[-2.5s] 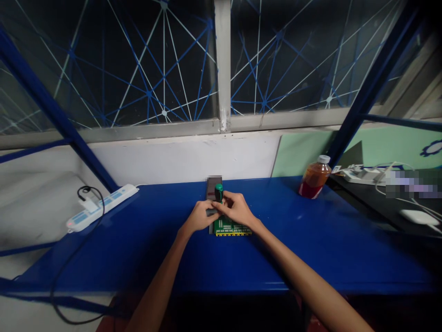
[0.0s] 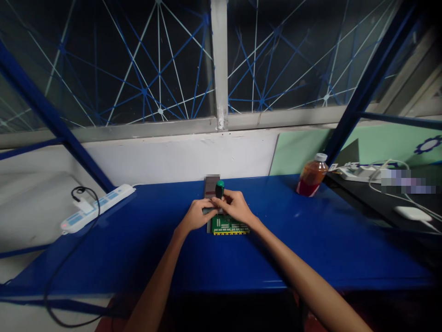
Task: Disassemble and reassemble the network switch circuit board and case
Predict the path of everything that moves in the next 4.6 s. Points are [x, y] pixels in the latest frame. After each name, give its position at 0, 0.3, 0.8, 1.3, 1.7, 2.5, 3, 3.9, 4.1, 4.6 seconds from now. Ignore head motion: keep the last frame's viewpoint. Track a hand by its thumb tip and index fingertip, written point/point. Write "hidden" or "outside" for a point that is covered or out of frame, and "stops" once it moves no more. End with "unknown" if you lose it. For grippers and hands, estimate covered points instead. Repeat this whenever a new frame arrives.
green and black screwdriver: [219, 193] [221, 192] [220, 192] [225, 187] [262, 173] [266, 198] [263, 199] stops
green circuit board with yellow ports: [229, 224] [229, 224] [229, 224] [229, 224] [229, 224] [229, 224] [230, 224] [230, 226] [231, 226] [228, 213]
left hand: [217, 210]/[222, 209] [214, 212]/[220, 210] [214, 214]/[220, 211] [216, 212]/[221, 212] [226, 208]/[231, 207] [247, 208]/[254, 205] [220, 234]/[220, 215] [219, 238]/[218, 219] [219, 238]/[218, 219] [217, 224]/[214, 205]
right hand: [214, 199]/[221, 205] [216, 198]/[221, 204] [215, 198]/[221, 204] [219, 193]/[224, 199] [257, 177]/[264, 188] [260, 199]/[271, 204] [259, 200]/[269, 205] [261, 201]/[272, 203] [266, 197]/[276, 201] [250, 220]/[246, 203]

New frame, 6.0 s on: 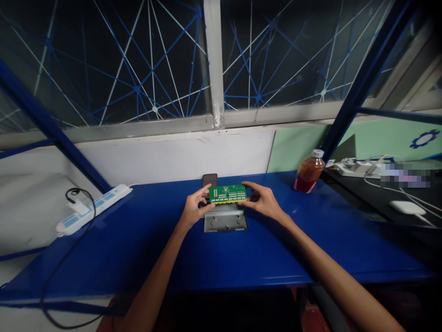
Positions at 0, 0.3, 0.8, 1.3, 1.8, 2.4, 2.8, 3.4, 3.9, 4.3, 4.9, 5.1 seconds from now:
green circuit board with yellow ports: [227, 194] [227, 193] [225, 193] [224, 196] [223, 198] [226, 200] [226, 199] [225, 202] [225, 200] [225, 197] [227, 200] [227, 205]
left hand: [214, 205]/[211, 184] [215, 202]/[214, 188] [213, 196]/[211, 203] [211, 195]/[206, 207] [211, 195]/[207, 207] [211, 197]/[208, 214] [210, 195]/[208, 212] [212, 196]/[206, 211] [211, 195]/[209, 209] [209, 193]/[209, 205] [213, 203]/[216, 205] [215, 217]/[217, 199]
right hand: [241, 202]/[241, 184] [241, 199]/[241, 183] [242, 195]/[241, 189] [242, 197]/[239, 195] [242, 198]/[241, 199] [243, 193]/[246, 203] [243, 194]/[249, 205] [244, 195]/[246, 207] [244, 192]/[250, 203] [244, 191]/[243, 197] [243, 195]/[243, 196] [243, 208]/[243, 198]

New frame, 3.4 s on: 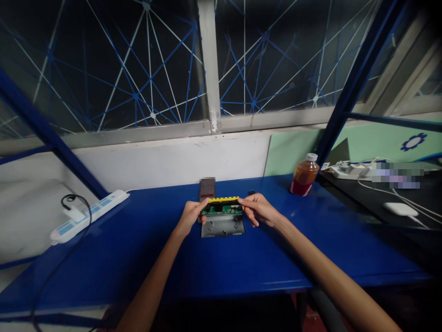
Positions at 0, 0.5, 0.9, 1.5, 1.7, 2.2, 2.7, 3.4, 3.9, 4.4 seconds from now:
green circuit board with yellow ports: [222, 207] [222, 205] [222, 202] [224, 204] [224, 210] [224, 225] stops
left hand: [209, 200]/[204, 216] [208, 200]/[206, 214] [206, 197]/[206, 210] [210, 208]/[214, 210] [212, 222]/[214, 204] [210, 241]/[215, 217] [211, 246]/[215, 219] [212, 243]/[215, 220] [213, 243]/[215, 220] [215, 238]/[216, 217]
right hand: [240, 199]/[243, 211] [241, 197]/[247, 208] [241, 195]/[240, 201] [240, 200]/[240, 200] [240, 213]/[239, 202] [239, 237]/[236, 214] [240, 241]/[235, 216] [241, 241]/[234, 214] [239, 235]/[235, 211] [253, 197]/[256, 193]

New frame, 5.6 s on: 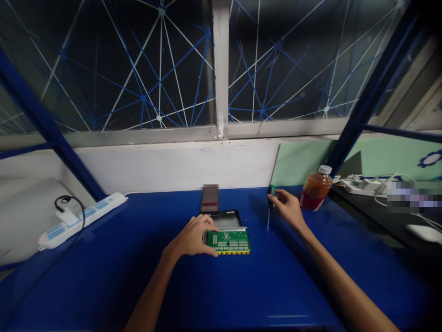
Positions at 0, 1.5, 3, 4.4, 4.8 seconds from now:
green and black screwdriver: [271, 198] [253, 190] [256, 192] [245, 202] [233, 217]
left hand: [219, 259]/[221, 232] [229, 211]/[234, 209] [237, 221]/[238, 223] [229, 224]/[231, 222] [233, 241]/[233, 240]
right hand: [269, 194]/[270, 193] [254, 184]/[257, 184] [258, 187]/[261, 188] [243, 206]/[246, 195] [232, 226]/[232, 208]

